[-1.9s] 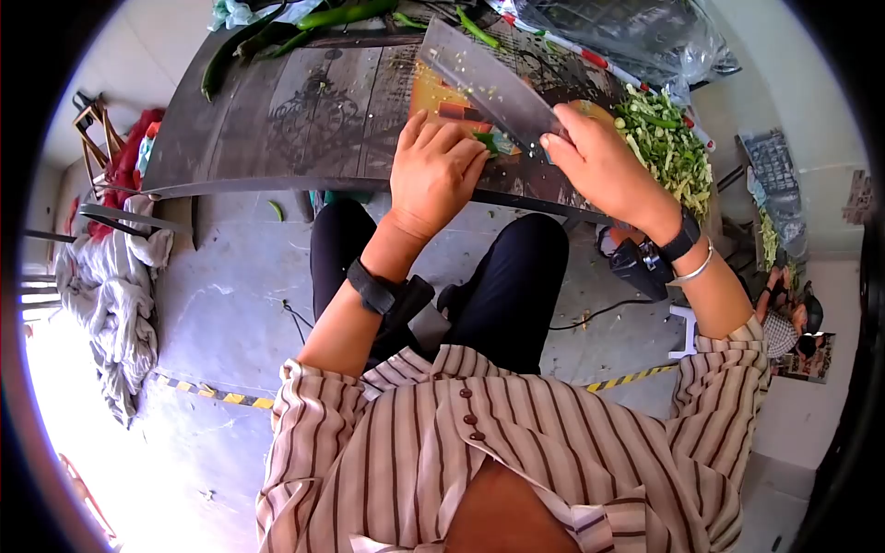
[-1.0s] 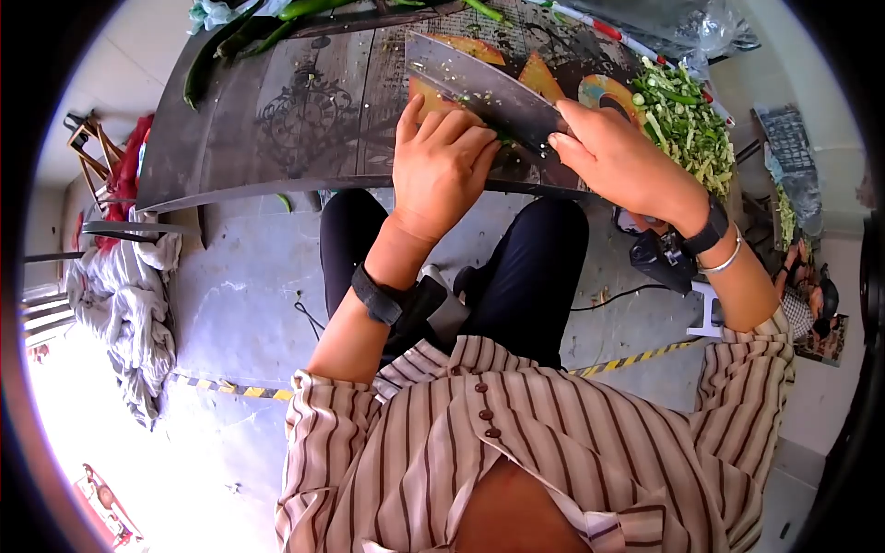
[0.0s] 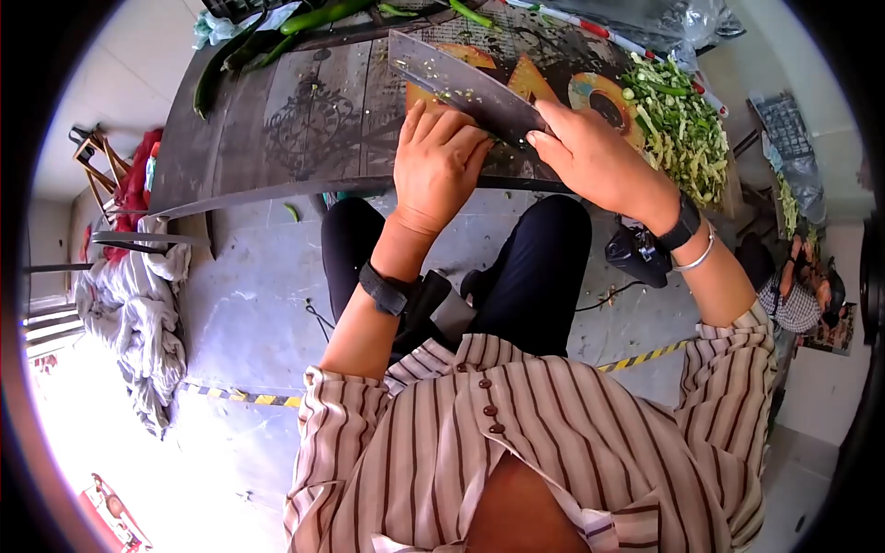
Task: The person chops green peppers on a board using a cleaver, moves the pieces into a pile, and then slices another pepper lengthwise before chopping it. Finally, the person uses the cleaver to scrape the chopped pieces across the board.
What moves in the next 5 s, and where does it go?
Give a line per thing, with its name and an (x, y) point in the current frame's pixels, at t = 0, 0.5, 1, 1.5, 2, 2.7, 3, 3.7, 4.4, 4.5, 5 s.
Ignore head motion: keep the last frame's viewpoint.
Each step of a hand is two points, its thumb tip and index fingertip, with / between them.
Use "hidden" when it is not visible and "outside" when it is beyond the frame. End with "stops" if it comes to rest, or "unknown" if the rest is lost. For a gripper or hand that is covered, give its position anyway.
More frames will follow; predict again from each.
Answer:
cleaver with reddish wooden handle: (477, 94) (475, 96) (476, 90) (469, 84) (481, 59) (470, 100) (456, 84) (473, 104) (456, 67) (483, 54) (537, 79)
green pepper pieces: (498, 142) (495, 142) (495, 142) (495, 142) (497, 129) (491, 145) (494, 141) (496, 149) (501, 133) (501, 121) (501, 121)
right hand: (531, 137)/(546, 129) (533, 133)/(544, 122) (527, 129)/(547, 120) (513, 121)/(537, 117) (526, 99)/(544, 98) (530, 130)/(539, 118) (507, 123)/(521, 113) (526, 141)/(545, 131) (502, 106)/(520, 103) (522, 96)/(544, 98) (573, 132)/(577, 141)

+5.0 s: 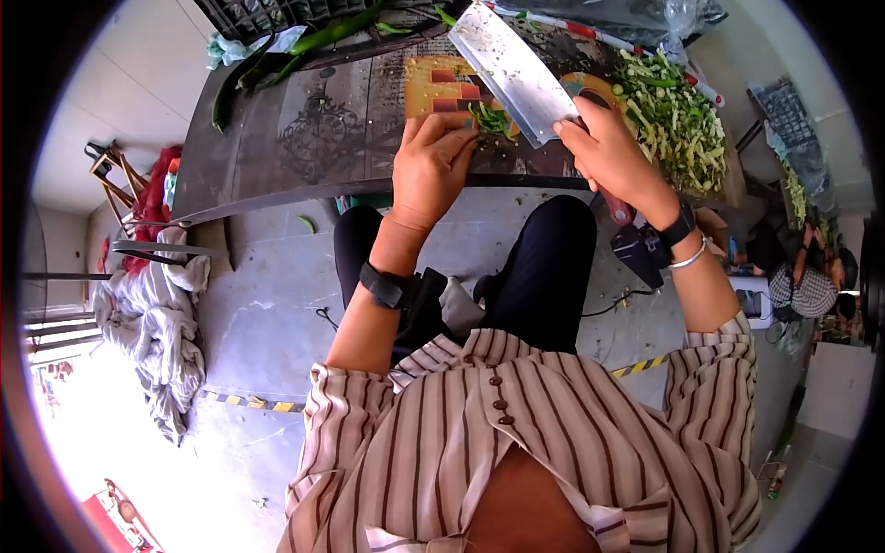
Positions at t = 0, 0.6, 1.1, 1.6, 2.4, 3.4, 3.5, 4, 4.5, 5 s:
cleaver with reddish wooden handle: (520, 80) (493, 97) (600, 120) (496, 145) (603, 106) stops
green pepper pieces: (491, 120) (476, 140) (486, 120) (512, 116) (550, 113) stops
small green pepper: (445, 17) (445, 17) (445, 17) (445, 17) (445, 17) (445, 17) (445, 17) (445, 17) (472, 58) (505, 117)
left hand: (470, 145)/(474, 134) (463, 145)/(472, 127) (499, 120)/(488, 107) (403, 108)/(390, 102) (405, 113)/(397, 106) (326, 94)/(320, 72) (327, 87)/(320, 63) (451, 51)/(453, 20) (454, 40)/(464, 31) (484, 128)/(495, 109)
right hand: (557, 126)/(564, 134) (533, 141)/(547, 151) (615, 164)/(613, 178) (523, 190)/(531, 197) (616, 146)/(617, 158) (611, 149)/(610, 161) stops

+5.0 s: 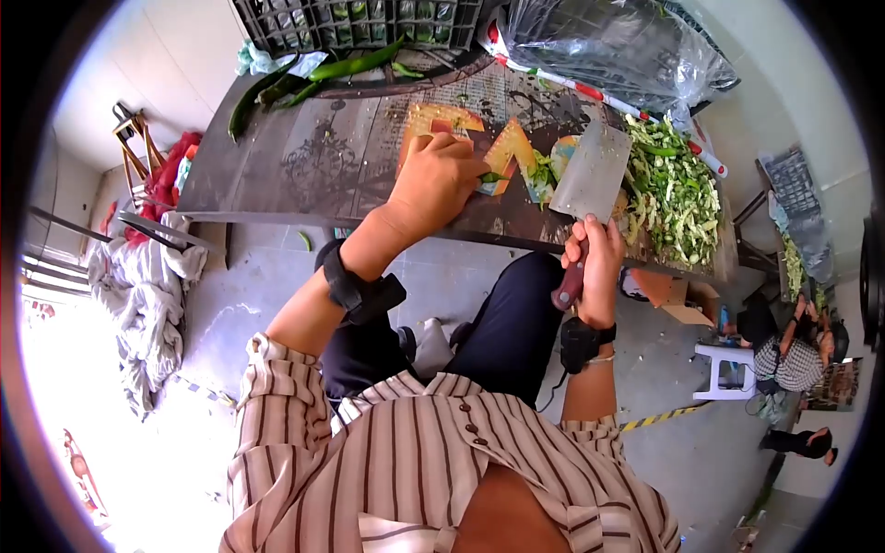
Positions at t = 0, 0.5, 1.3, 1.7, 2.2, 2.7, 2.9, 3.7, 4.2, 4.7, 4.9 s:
cleaver with reddish wooden handle: (590, 180) (564, 170) (493, 148) (491, 129) (639, 197) (699, 267) (676, 264) (632, 239) (551, 208) (474, 185) (467, 184)
small green pepper: (488, 177) (459, 180) (446, 178) (447, 169) (422, 159) (422, 159) (422, 159) (468, 148) (433, 174) (428, 180) (425, 180)
left hand: (470, 184)/(484, 167) (442, 185)/(450, 157) (440, 177)/(444, 167) (429, 170)/(432, 162) (504, 191)/(507, 171) (601, 167)/(628, 135) (473, 168)/(488, 133) (463, 163)/(468, 147) (421, 176)/(414, 165) (418, 182)/(414, 172) (420, 182)/(415, 173)
right hand: (591, 216)/(589, 225) (572, 212)/(570, 222) (510, 189)/(521, 195) (499, 152)/(505, 159) (638, 240)/(635, 250) (690, 305)/(682, 314) (670, 301)/(664, 308) (629, 281)/(625, 291) (558, 261)/(560, 270) (502, 249)/(505, 183) (504, 240)/(498, 176)

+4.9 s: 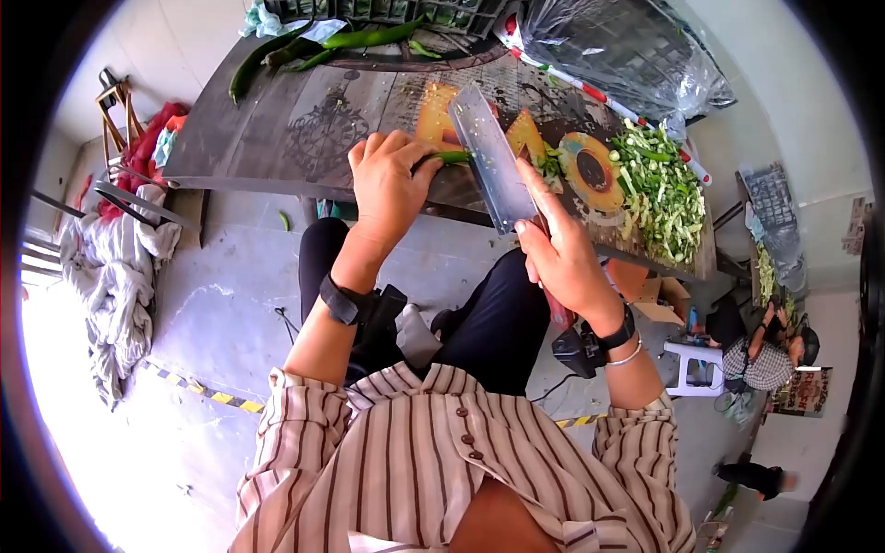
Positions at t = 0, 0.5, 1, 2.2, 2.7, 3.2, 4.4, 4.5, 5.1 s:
cleaver with reddish wooden handle: (495, 166) (459, 112) (616, 124) (649, 176) (525, 132) (479, 131) (539, 103) (562, 120) (604, 200)
small green pepper: (449, 158) (454, 161) (443, 124) (477, 170) (480, 179) (482, 179) (491, 170) (491, 170) (491, 179)
left hand: (436, 161)/(433, 151) (441, 165)/(439, 158) (439, 124)/(440, 111) (453, 160)/(477, 150) (465, 175)/(474, 167) (470, 176)/(473, 170) (468, 180)/(475, 173) (466, 178)/(480, 167) (465, 167)/(500, 159)
right hand: (527, 224)/(526, 161) (487, 153)/(480, 103) (635, 171)/(645, 132) (655, 230)/(646, 225) (545, 191)/(552, 201) (519, 185)/(540, 194) (552, 145)/(556, 161) (573, 167)/(574, 180) (604, 246)/(598, 263)

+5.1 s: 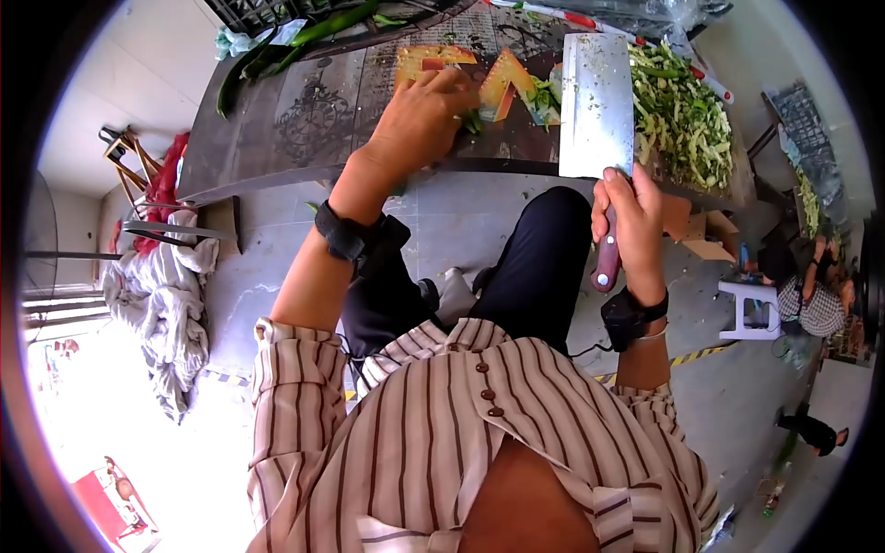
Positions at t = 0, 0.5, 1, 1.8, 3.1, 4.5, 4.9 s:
cleaver with reddish wooden handle: (597, 119) (592, 138) (585, 142) (582, 144) (544, 115) (426, 77) (433, 96)
left hand: (447, 118)/(482, 102) (464, 117)/(484, 98) (463, 125)/(466, 105) (461, 117)/(468, 108) (444, 135)/(451, 123) (444, 135)/(445, 131) (443, 136)/(442, 130)
right hand: (609, 169)/(607, 190) (599, 186)/(594, 197) (592, 192)/(586, 203) (588, 194)/(583, 208) (568, 171)/(573, 187) (469, 110)/(490, 113) (484, 129)/(513, 130)

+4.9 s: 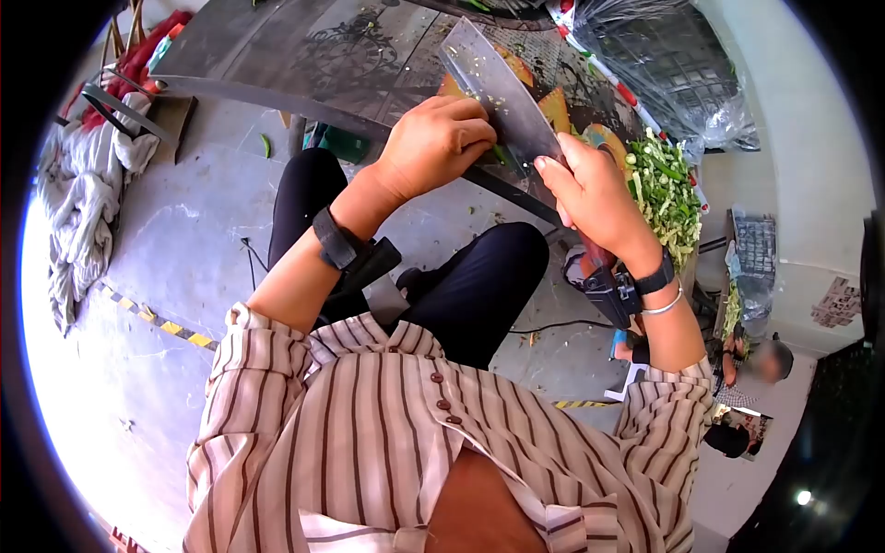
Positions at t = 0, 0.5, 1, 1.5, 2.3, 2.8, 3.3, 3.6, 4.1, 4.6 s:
cleaver with reddish wooden handle: (506, 104) (484, 70) (501, 99) (485, 60) (473, 69) (657, 121) (647, 207) (546, 173) (599, 162) (548, 119)
small green pepper: (503, 155) (496, 154) (497, 154) (495, 148) (502, 151) (529, 134) (509, 139) (511, 138) (530, 138) (515, 151)
left hand: (484, 143)/(487, 137) (482, 144)/(486, 139) (478, 143)/(489, 135) (479, 142)/(488, 136) (480, 143)/(490, 141) (504, 128)/(526, 120) (529, 111)/(542, 112) (477, 57)/(493, 53) (506, 139)/(523, 132) (504, 145)/(512, 138)
right hand: (539, 163)/(560, 176) (510, 125)/(529, 139) (532, 156)/(550, 170) (508, 106)/(521, 121) (499, 119)/(516, 132) (647, 163)/(634, 172) (636, 247)/(622, 257) (554, 220)/(547, 237) (600, 204)/(595, 217) (565, 179)/(572, 194)

